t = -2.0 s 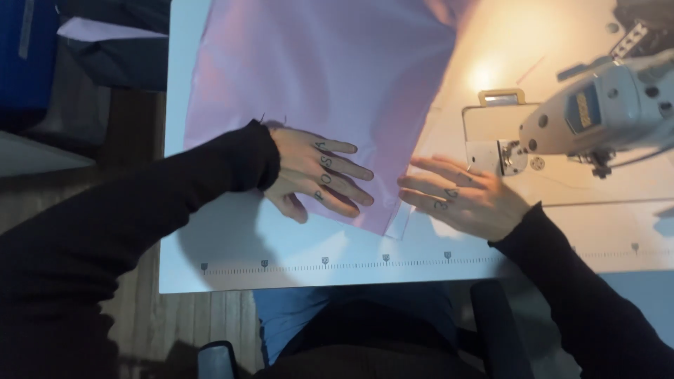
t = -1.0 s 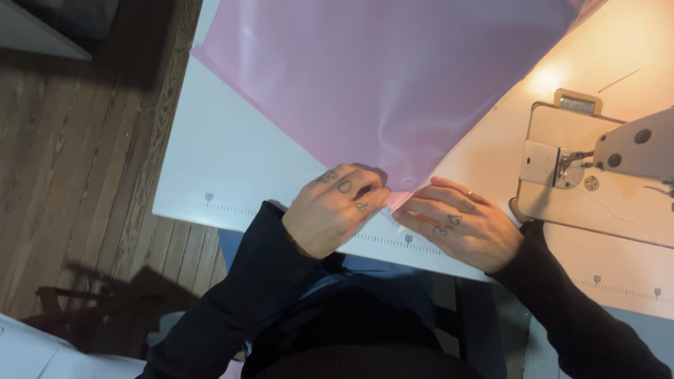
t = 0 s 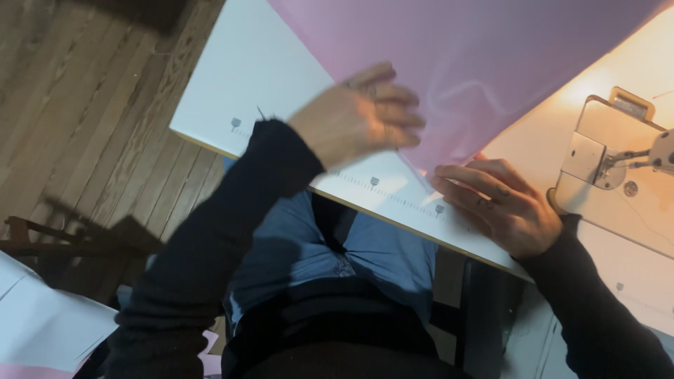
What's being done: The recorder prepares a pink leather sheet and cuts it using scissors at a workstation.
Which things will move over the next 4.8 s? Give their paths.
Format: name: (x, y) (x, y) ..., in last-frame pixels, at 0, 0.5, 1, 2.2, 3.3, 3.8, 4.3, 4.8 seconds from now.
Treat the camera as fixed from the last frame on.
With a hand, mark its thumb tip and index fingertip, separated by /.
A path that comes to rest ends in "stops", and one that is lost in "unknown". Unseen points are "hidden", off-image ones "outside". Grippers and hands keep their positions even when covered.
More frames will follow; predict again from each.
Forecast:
pink leather sheet: (463, 47) (485, 17) (473, 18) (483, 15) outside outside outside outside
left hand: (394, 144)/(408, 144) (395, 109)/(405, 106) (383, 106)/(401, 101) (385, 98)/(399, 91) outside outside outside outside
right hand: (454, 207)/(435, 181) (461, 194)/(451, 172) (462, 191)/(438, 166) (453, 201)/(439, 165) (456, 190)/(438, 163) (452, 160)/(452, 162) (448, 158)/(449, 159) (451, 158)/(443, 152)

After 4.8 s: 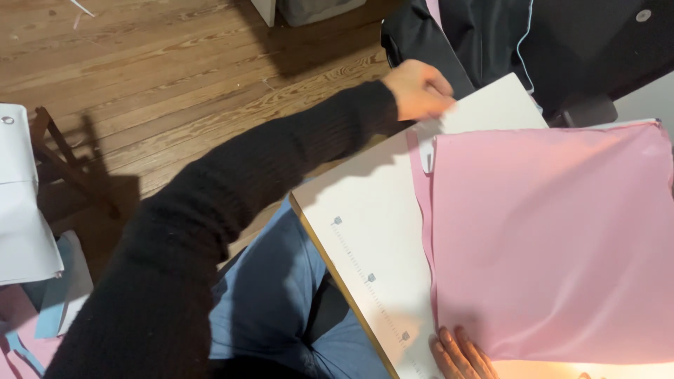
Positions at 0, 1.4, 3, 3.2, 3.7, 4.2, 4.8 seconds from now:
pink leather sheet: (553, 244) (547, 248) (561, 255) (558, 251) (552, 248) (549, 241) (558, 258)
left hand: (444, 111)/(439, 101) (444, 144)/(441, 150) (456, 204)/(474, 185) (449, 184)/(450, 166) (453, 150)/(438, 143) (434, 141)/(432, 129) (436, 159)/(431, 151)
right hand: (442, 348)/(441, 339) (440, 354)/(439, 342) (425, 363)/(433, 335) (425, 366)/(433, 335) (421, 368)/(430, 340) outside outside/(439, 369)

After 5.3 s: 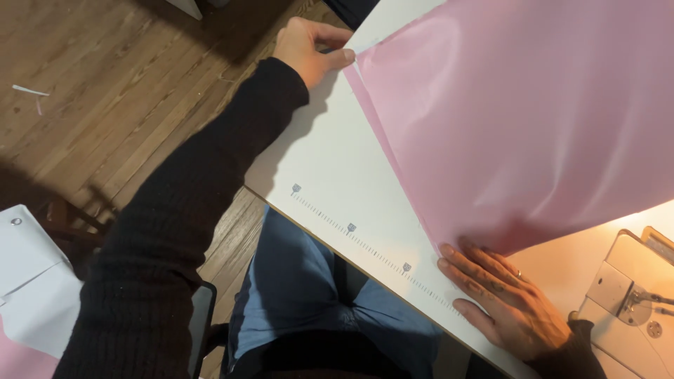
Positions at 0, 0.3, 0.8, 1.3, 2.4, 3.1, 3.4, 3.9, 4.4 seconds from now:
pink leather sheet: (527, 105) (540, 110) (548, 110) (511, 87) (496, 113) (542, 109) (529, 107) (517, 95) (513, 97)
left hand: (350, 56)/(349, 30) (356, 47)/(388, 53) (368, 92)/(402, 84) (345, 77)/(352, 77) (342, 80)/(333, 67) (342, 95)/(363, 86) (333, 94)/(361, 76) (334, 163)/(354, 129) (352, 195)/(366, 149)
right hand: (456, 300)/(444, 257) (457, 302)/(445, 257) (454, 299)/(444, 253) (453, 304)/(443, 263) (446, 314)/(438, 277) (449, 321)/(442, 263) (449, 322)/(444, 262) (489, 284)/(492, 258) (465, 292)/(479, 240)

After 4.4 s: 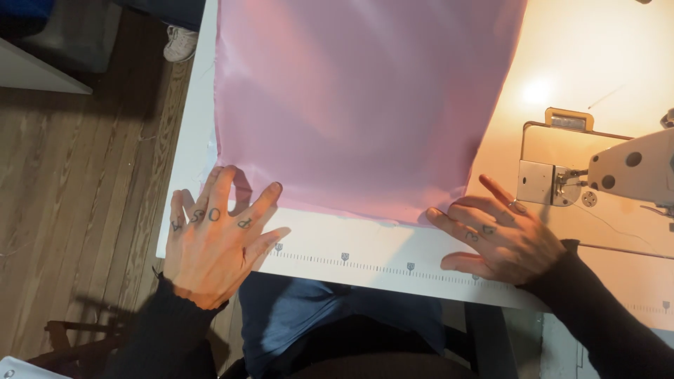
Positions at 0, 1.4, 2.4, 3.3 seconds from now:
pink leather sheet: (363, 89) (383, 84) (460, 125) (460, 125)
left hand: (285, 234)/(274, 183) (269, 230)/(271, 194) (303, 103)/(276, 66) (309, 188)/(261, 68)
right hand: (443, 265)/(431, 211) (395, 312)/(350, 234) (303, 264)/(318, 183) (315, 346)/(338, 260)

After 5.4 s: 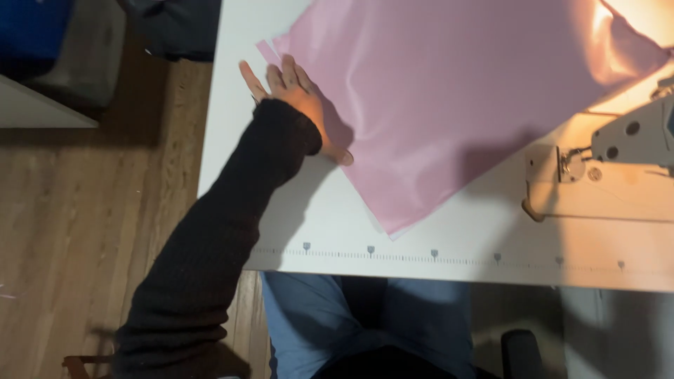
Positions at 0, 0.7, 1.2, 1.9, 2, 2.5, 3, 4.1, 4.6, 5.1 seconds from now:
black-handled scissors: hidden (444, 289) (463, 300) (434, 263) (438, 263) (434, 263) (432, 256) (425, 230) (436, 237) (431, 231)
left hand: (342, 168)/(294, 66) (359, 154)/(303, 58) (364, 153)/(310, 63) (363, 153)/(321, 72) (363, 152)/(319, 68) (369, 148)/(320, 58) (370, 148)/(324, 58) (375, 140)/(335, 61) stops

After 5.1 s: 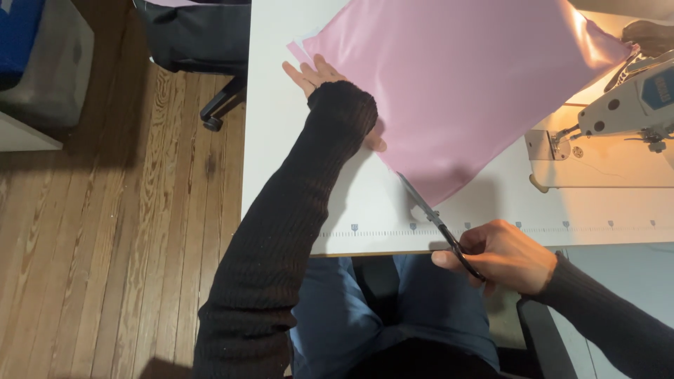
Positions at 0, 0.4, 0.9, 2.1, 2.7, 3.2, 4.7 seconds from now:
black-handled scissors: (443, 228) (444, 228) (445, 225) (441, 219) (441, 212) (437, 208) (434, 206)
left hand: (378, 151)/(332, 74) (378, 152)/(334, 78) (377, 151)/(333, 77) (378, 155)/(335, 80) (378, 155)/(330, 77) (379, 156)/(332, 78) (366, 146)/(330, 87)
right hand: (435, 257)/(470, 275) (436, 253)/(470, 276) (442, 256)/(480, 275) (433, 245)/(470, 264) (431, 233)/(467, 256) (425, 224)/(461, 251) (424, 225)/(460, 249)

